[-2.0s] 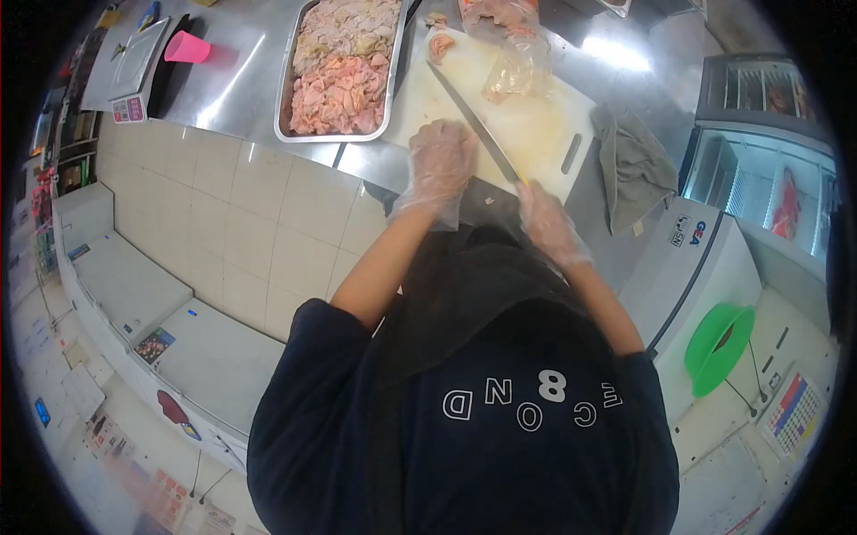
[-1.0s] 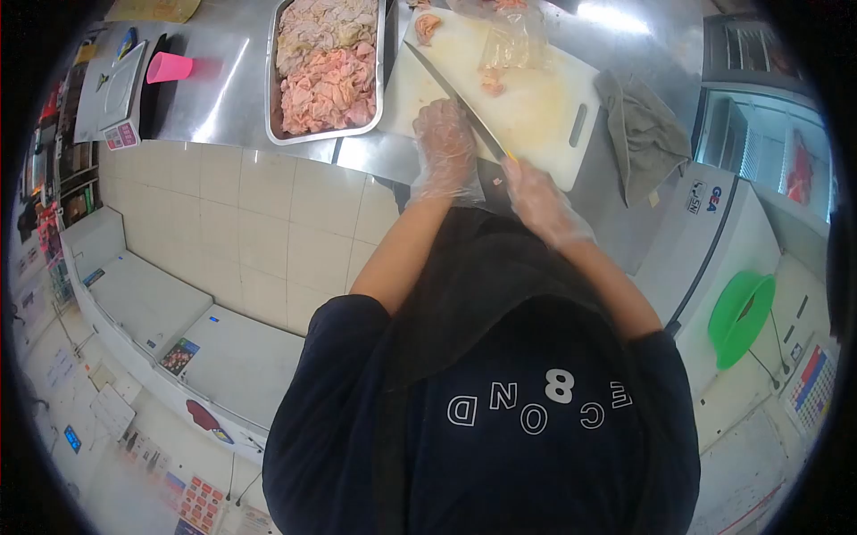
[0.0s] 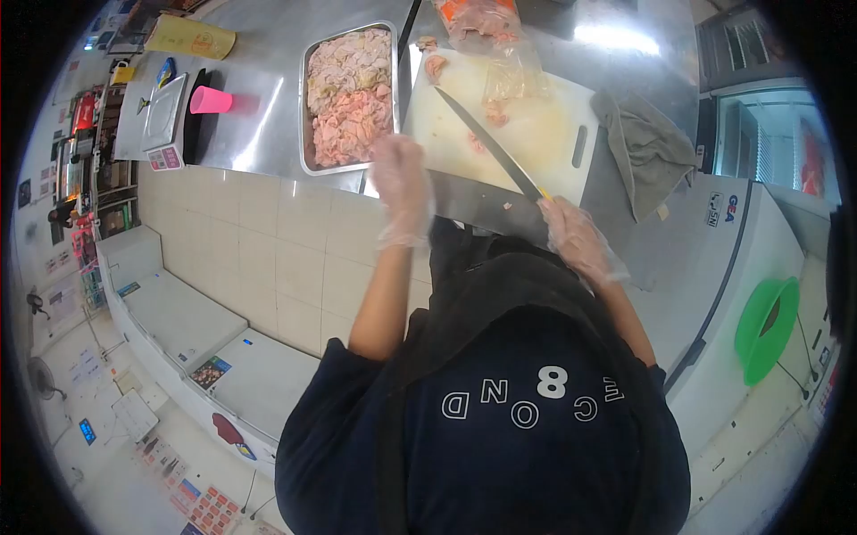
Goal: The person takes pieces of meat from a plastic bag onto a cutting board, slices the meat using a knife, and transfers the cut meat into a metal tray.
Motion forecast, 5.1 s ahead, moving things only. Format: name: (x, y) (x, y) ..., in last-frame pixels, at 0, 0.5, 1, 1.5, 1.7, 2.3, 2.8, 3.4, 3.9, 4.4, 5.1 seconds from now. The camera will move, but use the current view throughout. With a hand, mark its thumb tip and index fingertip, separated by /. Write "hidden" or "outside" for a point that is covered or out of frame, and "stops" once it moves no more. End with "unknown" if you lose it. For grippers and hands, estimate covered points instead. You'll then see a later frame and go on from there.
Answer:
yellow-handled knife: (506, 159) (549, 170) (514, 189) (524, 157) (568, 145) (584, 155) (576, 158) (560, 165) (549, 161) (512, 164) (521, 165)
piece of raw meat: (478, 140) (492, 115) (438, 138) (340, 118) hidden hidden hidden hidden hidden hidden hidden
piece of raw meat: hidden hidden hidden hidden hidden hidden (491, 70) (476, 150) (484, 131) (477, 137) (457, 147)
left hand: (409, 143)/(417, 149) (481, 142)/(470, 119) (446, 137)/(440, 125) (371, 118)/(359, 106) (459, 66)/(464, 56) (495, 40)/(498, 22) (482, 64)/(496, 65) (444, 137)/(434, 129) (496, 133)/(492, 129) (482, 136)/(478, 132) (464, 152)/(466, 144)
right hand: (547, 206)/(550, 215) (576, 219)/(576, 233) (556, 226)/(562, 238) (567, 211)/(564, 216) (592, 213)/(584, 222) (597, 224)/(590, 230) (588, 223)/(586, 229) (573, 232)/(577, 229) (563, 230)/(570, 219) (544, 215)/(547, 226) (560, 215)/(562, 222)

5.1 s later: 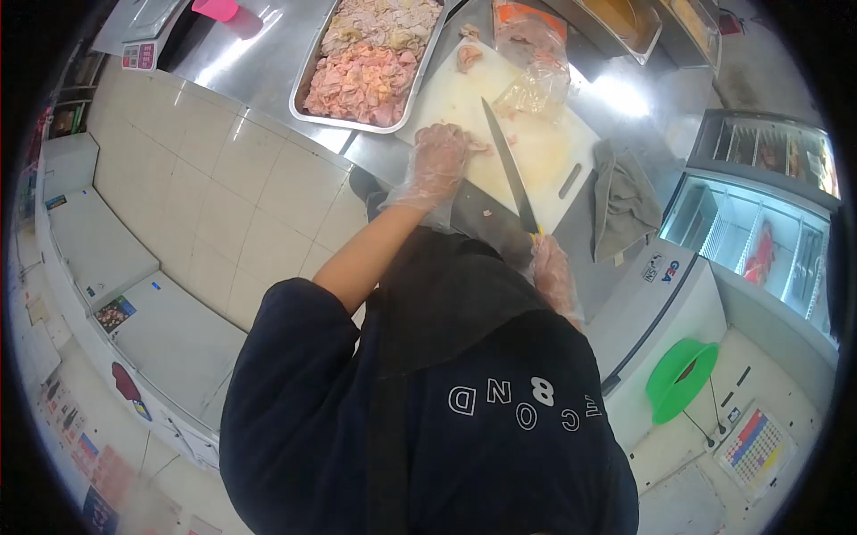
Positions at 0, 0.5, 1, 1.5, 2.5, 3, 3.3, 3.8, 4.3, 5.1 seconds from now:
yellow-handled knife: (516, 181) (523, 166) (499, 121) (522, 176) (500, 169) (517, 173) (550, 188) (501, 185) (512, 159) (593, 199)
piece of raw meat: (462, 142) (484, 142) (491, 136) (475, 149) (483, 145) (493, 146) (502, 141) (471, 134) (353, 72) hidden
left hand: (467, 149)/(472, 142) (489, 151)/(492, 135) (498, 148)/(494, 140) (465, 142)/(461, 133) (481, 156)/(478, 145) (487, 159)/(480, 149) (490, 144)/(486, 134) (476, 130)/(472, 121) (368, 90)/(362, 78) (542, 52)/(548, 48)
right hand: (540, 238)/(535, 244) (548, 225)/(543, 235) (518, 174)/(516, 181) (547, 232)/(541, 239) (520, 226)/(519, 222) (539, 234)/(533, 243) (568, 244)/(559, 255) (530, 239)/(516, 246) (536, 218)/(530, 225) (572, 251)/(561, 257)

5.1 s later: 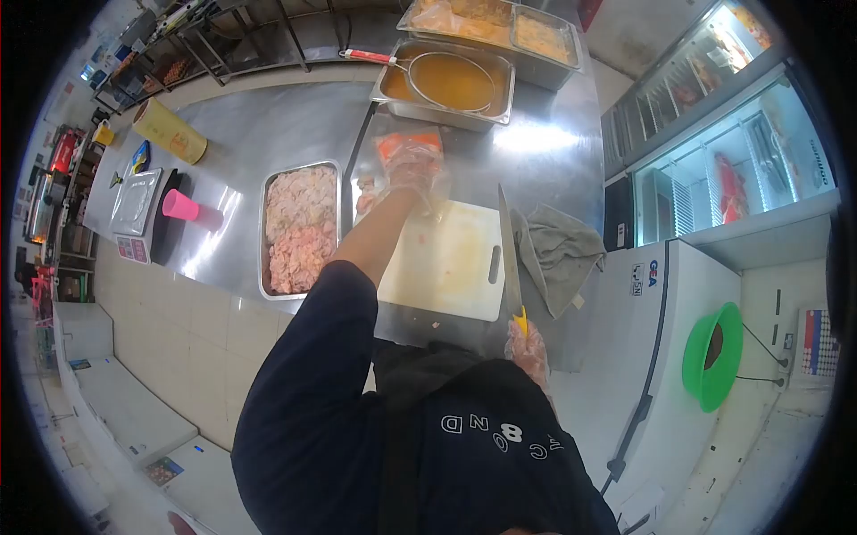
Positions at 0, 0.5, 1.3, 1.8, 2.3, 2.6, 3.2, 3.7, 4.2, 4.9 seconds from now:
yellow-handled knife: (513, 270) (500, 269) (481, 267) (451, 282) (455, 280) (465, 278) (420, 257) (447, 284) (404, 259) (419, 297)
clear and orange plastic meat bag: (412, 166) (417, 162) (420, 188) stops
piece of raw meat: hidden hidden (409, 258) (409, 258) (389, 263) (407, 268) (403, 271) (398, 276) (397, 272) (391, 282)
left hand: (424, 169)/(428, 161) (433, 167)/(436, 159) (397, 279)/(393, 278) (413, 260)/(405, 258) (385, 259)/(393, 264) (400, 275)/(397, 273) (421, 267)/(416, 261) (389, 276)/(388, 272) (406, 273)/(403, 269) (374, 282)/(373, 276)
right hand: (513, 323)/(508, 332) (506, 324)/(505, 333) (490, 327)/(490, 327) (471, 321)/(480, 321) (483, 321)/(488, 325) (487, 326)/(489, 329) (443, 297)/(449, 297) (477, 325)/(479, 332) (422, 309)/(426, 300) (455, 332)/(464, 336)

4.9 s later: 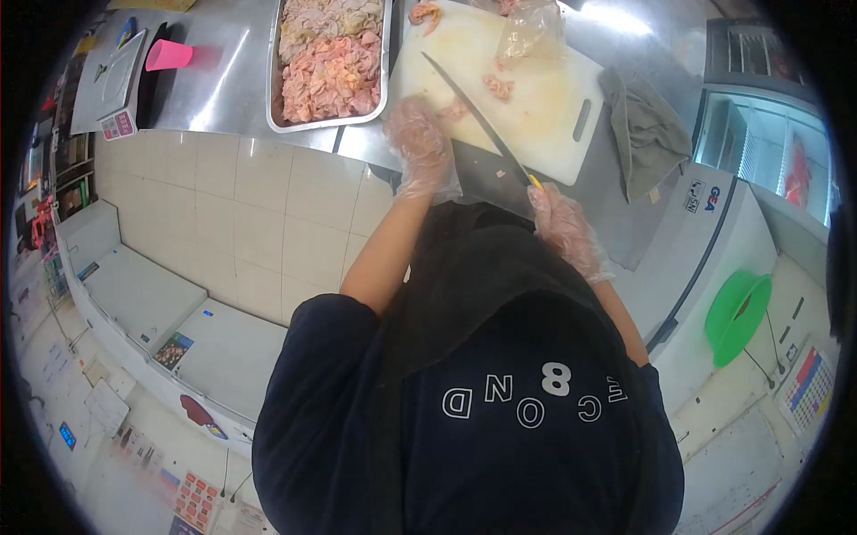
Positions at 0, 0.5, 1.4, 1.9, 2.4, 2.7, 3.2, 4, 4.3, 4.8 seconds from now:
yellow-handled knife: (493, 135) (455, 108) (529, 138) (462, 122) (546, 104) (594, 126) (596, 124) (600, 125) (593, 124) (537, 122)
clear and orange plastic meat bag: (529, 24) (529, 24) (529, 24) (529, 24) (529, 24) outside outside outside outside (515, 3)
piece of raw meat: (453, 111) (453, 105) (480, 85) (400, 75) hidden hidden hidden hidden hidden hidden
piece of raw meat: hidden hidden hidden hidden hidden hidden hidden outside outside (468, 100)
left hand: (428, 109)/(428, 101) (451, 110)/(448, 108) (469, 94)/(466, 71) (402, 76)/(401, 65) (395, 53)/(387, 42) outside outside outside outside (447, 86)/(442, 82)
right hand: (537, 191)/(540, 197) (488, 164)/(493, 161) (562, 206)/(562, 185) (517, 192)/(509, 158) (558, 190)/(555, 180) (595, 195)/(583, 198) (592, 191)/(585, 195) (590, 185)/(582, 191) (582, 187)/(576, 184) (558, 196)/(556, 191)

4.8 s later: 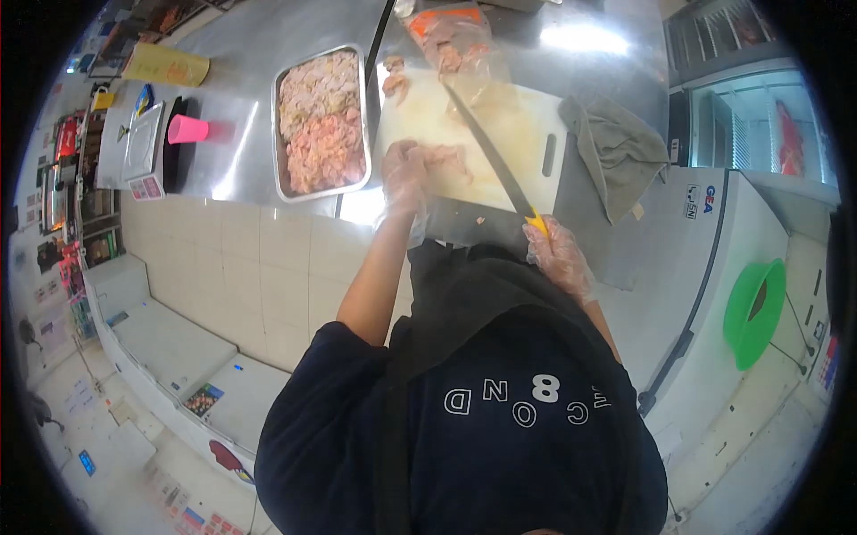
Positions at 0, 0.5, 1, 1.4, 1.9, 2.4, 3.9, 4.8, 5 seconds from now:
yellow-handled knife: (501, 167) (498, 173) (502, 169) (474, 176) (465, 167) (457, 184) (479, 175) (494, 188) (471, 192)
left hand: (420, 149)/(418, 145) (431, 174)/(426, 158) (460, 153)/(449, 148) (445, 147)/(442, 141) (447, 162)/(445, 159) (433, 161)/(426, 158) (441, 164)/(436, 159) (445, 174)/(425, 153) (444, 163)/(435, 149)
right hand: (529, 231)/(529, 227) (525, 235)/(533, 220) (526, 230)/(532, 227) (514, 221)/(518, 230) (506, 215)/(511, 211) (498, 226)/(505, 233) (518, 217)/(523, 230) (534, 229)/(532, 242) (516, 233)/(518, 240)

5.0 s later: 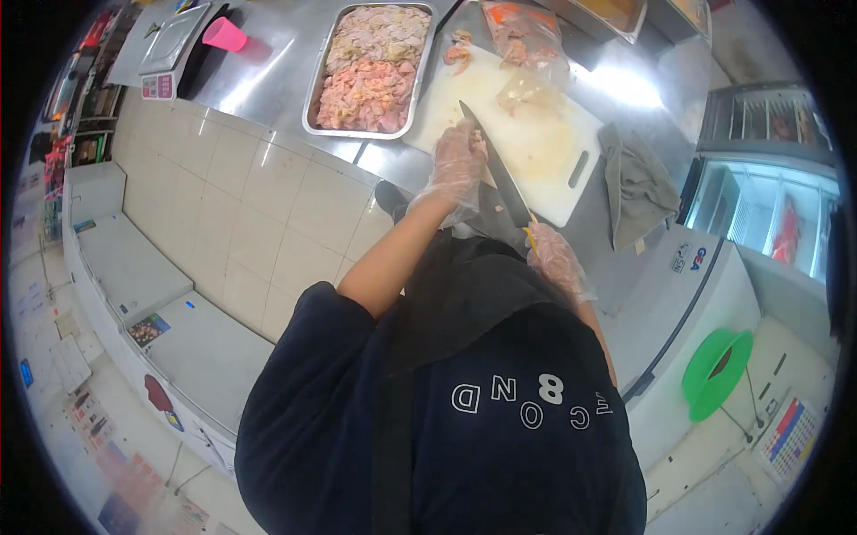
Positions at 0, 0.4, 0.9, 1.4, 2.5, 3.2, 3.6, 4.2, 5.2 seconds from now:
yellow-handled knife: (503, 178) (429, 128) (524, 145) (548, 142) (548, 142) (541, 155) (538, 153) (553, 184) (490, 122)
piece of raw meat: (474, 140) (357, 96) hidden hidden hidden hidden hidden hidden hidden
piece of raw meat: hidden hidden hidden hidden hidden hidden (519, 51) (500, 110) (478, 124)
left hand: (481, 144)/(477, 128) (371, 102)/(368, 94) (418, 103)/(402, 83) (465, 126)/(452, 96) (473, 126)/(481, 92) (507, 63)/(506, 51) (519, 53)/(518, 35) (495, 106)/(489, 115) (487, 131)/(486, 122)
right hand: (534, 229)/(530, 238) (473, 182)/(481, 189) (553, 199)/(564, 183) (612, 218)/(622, 197) (536, 289)/(493, 240) (560, 216)/(572, 187) (560, 206)/(564, 189) (565, 237)/(571, 229) (506, 167)/(512, 171)

